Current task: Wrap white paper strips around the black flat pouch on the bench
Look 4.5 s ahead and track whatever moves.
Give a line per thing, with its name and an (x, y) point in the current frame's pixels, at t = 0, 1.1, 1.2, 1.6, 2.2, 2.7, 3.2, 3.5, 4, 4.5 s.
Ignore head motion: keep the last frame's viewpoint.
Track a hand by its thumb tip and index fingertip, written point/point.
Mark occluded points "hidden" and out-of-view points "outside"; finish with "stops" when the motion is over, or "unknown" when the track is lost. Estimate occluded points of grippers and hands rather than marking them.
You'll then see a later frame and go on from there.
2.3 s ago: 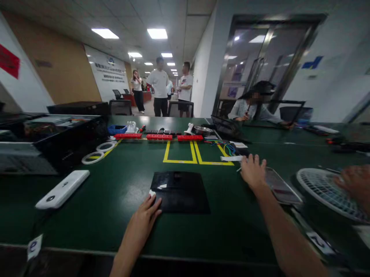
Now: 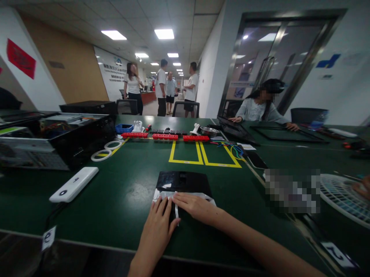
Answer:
black flat pouch-like panel: (184, 192) (184, 192) (184, 192) (184, 192) (193, 189) (230, 177) (233, 176) stops
white ribbon strip: (176, 197) (178, 200) (179, 202) (182, 204) (192, 197) (230, 180) (231, 179) (230, 179) (249, 164) (247, 164)
left hand: (175, 216)/(174, 199) (182, 217)/(176, 195) (182, 217)/(176, 196) (167, 206)/(167, 188) (143, 206)/(147, 196) stops
right hand: (182, 206)/(170, 200) (186, 237)/(171, 204) (185, 237)/(171, 206) (181, 210)/(173, 193) (200, 212)/(190, 180) (239, 193)/(230, 170) (251, 187)/(236, 169) (250, 182)/(237, 172) (264, 165)/(259, 163) (254, 164)/(252, 162)

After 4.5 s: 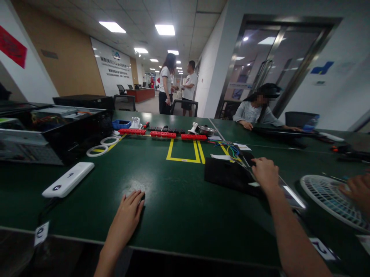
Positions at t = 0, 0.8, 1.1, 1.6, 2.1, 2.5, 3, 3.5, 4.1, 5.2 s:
black flat pouch-like panel: (230, 175) (219, 175) (203, 179) (181, 192) (181, 193) (180, 187) stops
white ribbon strip: (246, 162) (240, 164) (240, 164) (240, 164) (240, 164) (241, 166) (214, 164) (178, 188) (177, 188) (173, 191)
left hand: (143, 201)/(146, 193) (143, 202)/(146, 193) (144, 202)/(146, 193) (165, 212)/(169, 197) (165, 210)/(168, 197) (166, 204)/(168, 192) (139, 196)/(142, 185) (170, 213)/(173, 196) (173, 210)/(169, 192) (172, 208)/(168, 195)
right hand: (250, 163)/(249, 161) (220, 191)/(214, 169) (204, 195)/(198, 175) (175, 208)/(174, 185) (222, 166)/(222, 156) (245, 173)/(241, 172) (221, 169)/(211, 166) (185, 194)/(176, 188) (183, 195)/(174, 190) (183, 227)/(170, 203)

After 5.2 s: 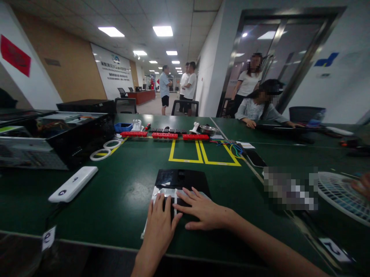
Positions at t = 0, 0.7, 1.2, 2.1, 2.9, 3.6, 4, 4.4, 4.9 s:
black flat pouch-like panel: (182, 189) (182, 189) (188, 185) (232, 174) (236, 175) (233, 174) (232, 173) (219, 179) (181, 192)
white ribbon strip: (175, 194) (178, 196) (182, 190) (229, 176) (248, 156) (246, 159) stops
left hand: (176, 211)/(171, 197) (140, 199)/(145, 190) (142, 203)/(149, 193) (143, 203)/(150, 194) (144, 204)/(150, 195) (144, 204)/(151, 195) (144, 203)/(151, 196) (145, 204)/(151, 196) (157, 210)/(162, 196)
right hand: (187, 231)/(173, 206) (184, 204)/(175, 189) (186, 209)/(179, 183) (240, 186)/(228, 167) (257, 163)/(254, 164) (232, 184)/(230, 168) (237, 181)/(232, 168) (225, 192)/(217, 172) (183, 204)/(181, 184)

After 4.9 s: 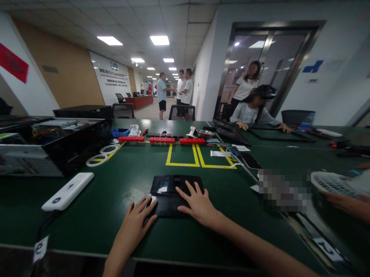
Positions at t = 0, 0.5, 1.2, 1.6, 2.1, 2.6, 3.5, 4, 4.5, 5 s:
black flat pouch-like panel: (176, 196) (176, 194) (176, 194) (176, 194) (176, 194) (176, 194) (176, 194) (175, 193) (188, 187) (221, 175)
white ribbon strip: (240, 162) (235, 160) (222, 153) (173, 195) (165, 198) (164, 197) (164, 199) (164, 198) (180, 190) (213, 178)
left hand: (153, 215)/(158, 200) (152, 213)/(157, 200) (150, 210)/(153, 197) (142, 207)/(147, 197) (160, 216)/(161, 201) (172, 225)/(171, 201) (147, 205)/(151, 192) (136, 208)/(142, 200) stops
right hand: (178, 208)/(177, 188) (236, 167)/(236, 158) (235, 161)/(227, 154) (187, 199)/(175, 193) (177, 206)/(169, 199) (176, 209)/(168, 202) (180, 212)/(167, 203) (172, 217)/(165, 195) (194, 207)/(186, 182) (228, 189)/(218, 170)

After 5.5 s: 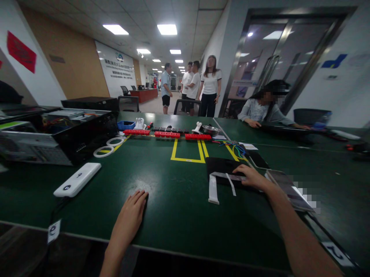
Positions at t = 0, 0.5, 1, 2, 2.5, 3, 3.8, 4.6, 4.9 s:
black flat pouch-like panel: (231, 173) (231, 173) (231, 173) (229, 174) (210, 182) (183, 201) (183, 191) stops
white ribbon strip: (227, 175) (250, 163) (244, 161) (255, 169) (255, 169) (255, 169) (251, 171) (239, 159) (192, 183)
left hand: (144, 201)/(149, 193) (145, 201)/(149, 193) (145, 201)/(149, 193) (146, 201)/(149, 193) (146, 201)/(150, 193) (169, 219)/(170, 201) (172, 218)/(173, 200) (170, 199)/(172, 188) (137, 191)/(143, 184)
right hand: (244, 181)/(233, 174) (267, 163)/(265, 165) (240, 167)/(233, 167) (232, 169)/(235, 166) (221, 190)/(217, 169) (194, 215)/(189, 184) (259, 180)/(251, 170) (243, 160)/(238, 154) (202, 183)/(193, 182)

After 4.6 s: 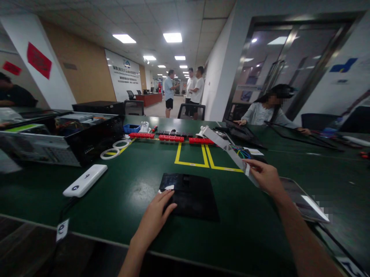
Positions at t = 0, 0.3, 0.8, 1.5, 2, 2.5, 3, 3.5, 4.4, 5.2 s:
black flat pouch-like panel: (188, 195) (188, 195) (188, 195) (188, 195) (188, 195) (188, 195) (189, 193) (191, 193) (237, 180) (238, 179)
white ribbon strip: (243, 165) (198, 187) (180, 197) (181, 196) (183, 196) (187, 196) (188, 197) (188, 196) (233, 180) (235, 179)
left hand: (174, 203)/(175, 191) (142, 193)/(148, 186) (182, 220)/(183, 200) (180, 218)/(179, 199) (180, 217)/(179, 201) (180, 214)/(180, 199) (150, 204)/(156, 194) (145, 208)/(156, 197) stops
right hand: (247, 166)/(242, 160) (205, 188)/(197, 186) (186, 204)/(181, 199) (185, 208)/(178, 203) (190, 226)/(177, 212) (190, 229)/(177, 214) (195, 219)/(188, 182) (198, 219)/(189, 184) (249, 195)/(237, 173) (252, 186)/(248, 184)

